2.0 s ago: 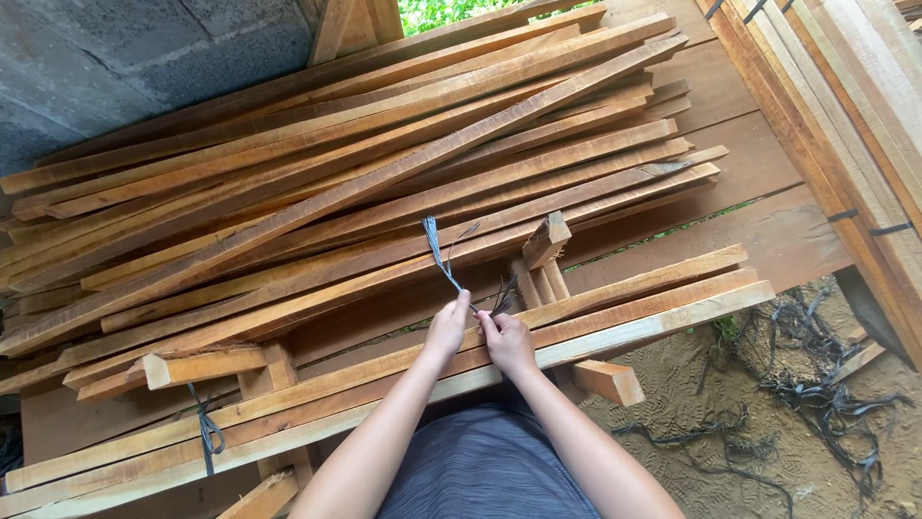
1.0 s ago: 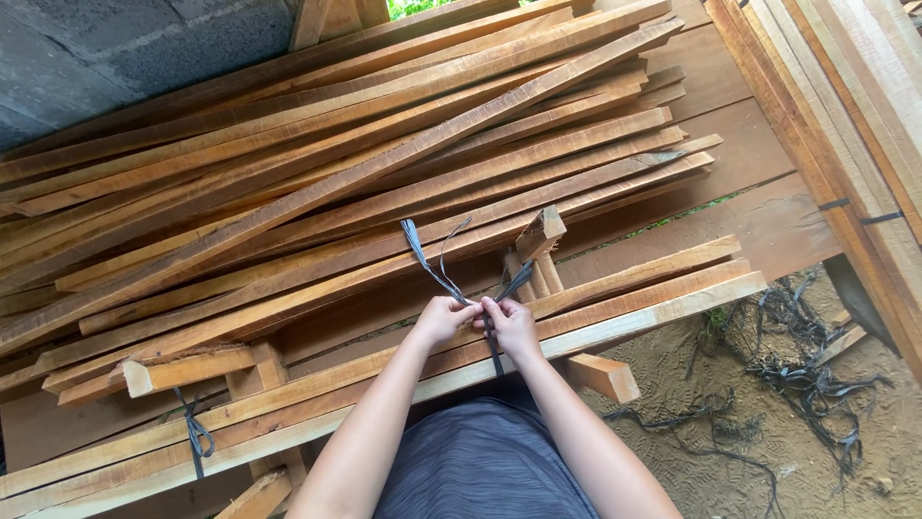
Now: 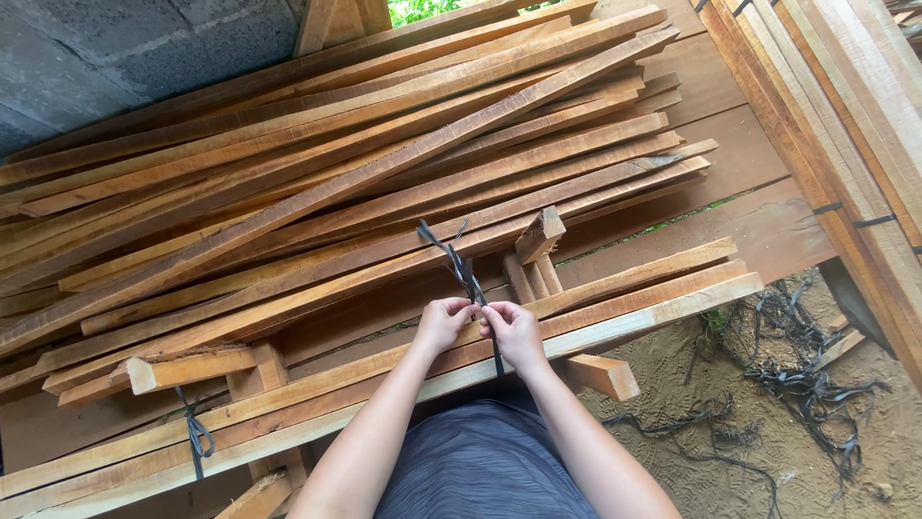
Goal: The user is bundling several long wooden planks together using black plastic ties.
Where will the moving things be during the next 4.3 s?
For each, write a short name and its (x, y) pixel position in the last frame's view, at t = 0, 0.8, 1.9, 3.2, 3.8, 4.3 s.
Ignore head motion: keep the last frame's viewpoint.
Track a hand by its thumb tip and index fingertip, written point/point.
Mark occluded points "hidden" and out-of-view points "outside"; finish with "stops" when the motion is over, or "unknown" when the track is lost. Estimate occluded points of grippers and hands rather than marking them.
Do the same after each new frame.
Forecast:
right hand: (484, 310)/(481, 309) (470, 286)/(465, 285) (478, 312)/(471, 321) (489, 324)/(481, 311) (488, 335)/(490, 335) (478, 336)/(472, 329)

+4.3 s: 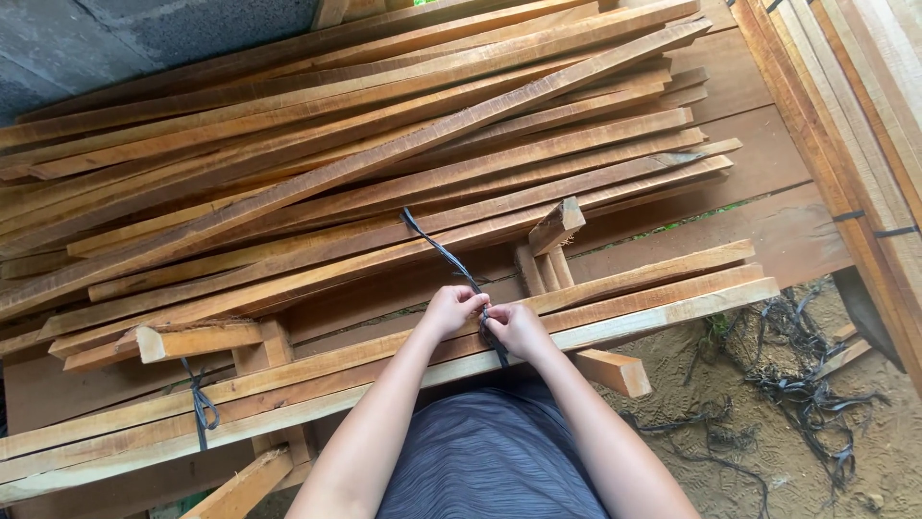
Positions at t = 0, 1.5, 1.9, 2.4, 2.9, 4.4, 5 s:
left hand: (487, 299)/(484, 307) (477, 283)/(482, 294) (477, 274)/(477, 287) (493, 284)/(493, 306) (486, 295)/(483, 313) (478, 297)/(486, 310) (489, 296)/(492, 310)

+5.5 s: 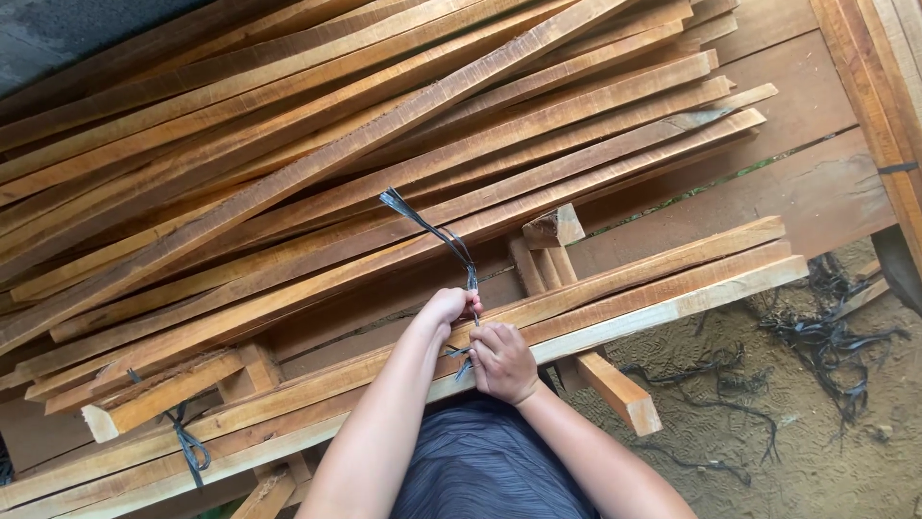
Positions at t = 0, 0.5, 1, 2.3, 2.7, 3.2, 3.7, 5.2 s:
left hand: (473, 290)/(480, 300) (471, 285)/(479, 294) (475, 283)/(484, 294) (450, 284)/(461, 291) (459, 303)/(486, 288) (453, 312)/(460, 309) (472, 314)/(475, 307) (476, 317)/(475, 313)
right hand: (470, 348)/(472, 350) (473, 341)/(473, 343) (485, 337)/(498, 348) (460, 319)/(462, 305) (472, 304)/(469, 317) (468, 303)/(469, 316) (469, 303)/(477, 304) (483, 327)/(483, 330)

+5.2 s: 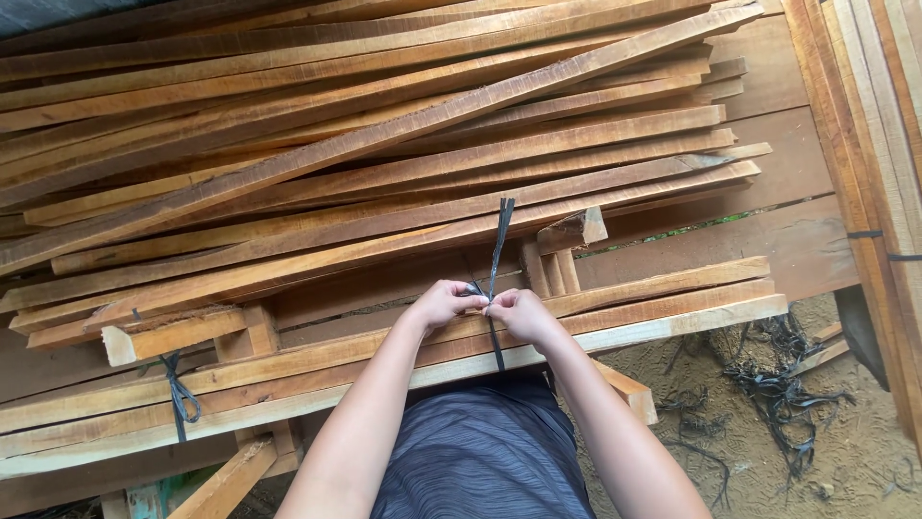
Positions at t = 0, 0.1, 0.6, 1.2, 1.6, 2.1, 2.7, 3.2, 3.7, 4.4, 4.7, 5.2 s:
left hand: (486, 306)/(485, 302) (485, 303)/(484, 301) (486, 302)/(485, 299) (490, 306)/(489, 306) (484, 296)/(483, 302) (481, 282)/(481, 285) (483, 274)/(479, 280) (482, 274)/(480, 280) (483, 278)/(479, 284) (485, 276)/(482, 285) (483, 276)/(480, 285) (477, 275)/(477, 285)

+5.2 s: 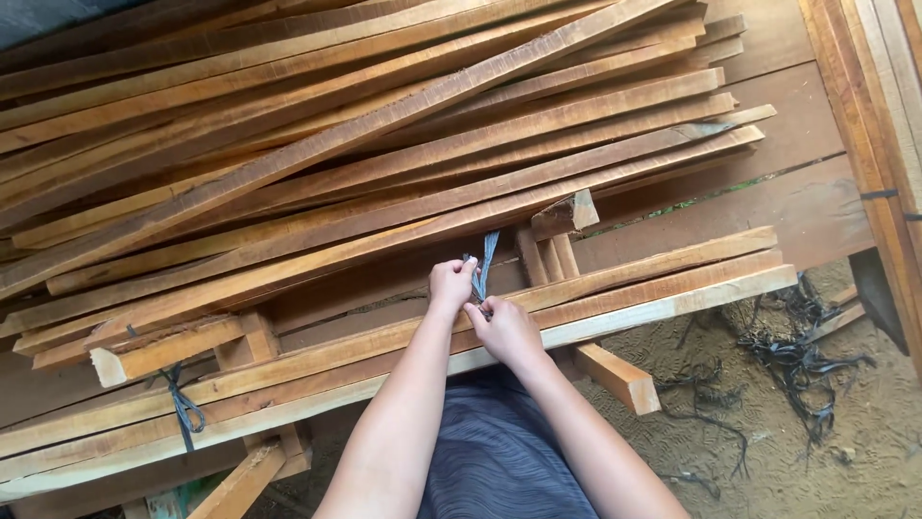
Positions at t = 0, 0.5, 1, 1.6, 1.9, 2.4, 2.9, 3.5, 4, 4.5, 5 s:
bundle of long wooden planks: (385, 360) (385, 360) (385, 360) (385, 360) (377, 361) (379, 362) (352, 374) (324, 390) (357, 403) (379, 397) (396, 392)
black plastic tie: (481, 294) (481, 291) (485, 302) (480, 291) (480, 291) (480, 291) (478, 298) (482, 303) (498, 380) (508, 369) (511, 362)
left hand: (475, 264)/(475, 275) (473, 260)/(472, 276) (454, 262)/(457, 273) (429, 389)/(420, 313) (426, 384)/(422, 314) (428, 384)/(420, 313) (396, 409)/(394, 401) (373, 404)/(376, 385) (402, 444)/(408, 442) (482, 322)/(470, 307) (542, 338)/(521, 336)
right hand: (470, 311)/(484, 324) (487, 311)/(490, 308) (488, 272)/(486, 276) (463, 397)/(447, 310) (468, 379)/(440, 310) (465, 378)/(440, 310) (386, 358)/(408, 317) (377, 390)/(395, 335) (406, 415)/(394, 363) (554, 368)/(533, 371) (571, 320)/(541, 332)

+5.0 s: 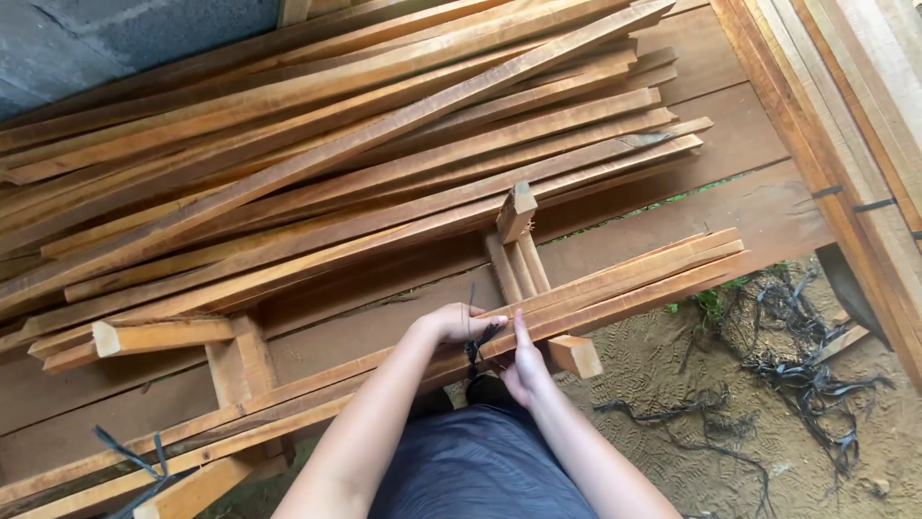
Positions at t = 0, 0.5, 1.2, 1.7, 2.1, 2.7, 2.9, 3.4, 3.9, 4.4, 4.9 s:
bundle of long wooden planks: (367, 378) (369, 385) (355, 387) (316, 402) (322, 402) (333, 393) (320, 406) (322, 405) (328, 382) (342, 383) (336, 383)
black plastic tie: (474, 346) (475, 357) (458, 352) (500, 349) (463, 347) (480, 340) (430, 375) (458, 371) (450, 368) (462, 372) (463, 373)
left hand: (504, 325)/(490, 330) (496, 355)/(491, 325) (346, 388)/(363, 387) (256, 417)/(300, 399) (260, 401)/(307, 394) (260, 394)/(308, 393) (253, 401)/(300, 406) (275, 394)/(316, 399) (282, 385)/(311, 387) (306, 394)/(324, 390) (346, 394)/(369, 406)
right hand: (520, 296)/(506, 321) (521, 305)/(504, 331) (384, 375)/(366, 363) (304, 400)/(339, 371) (308, 406)/(340, 370) (300, 360)/(344, 361) (377, 339)/(419, 344) (364, 358)/(414, 356) (363, 349)/(400, 331) (362, 358)/(404, 340) (387, 321)/(390, 320)

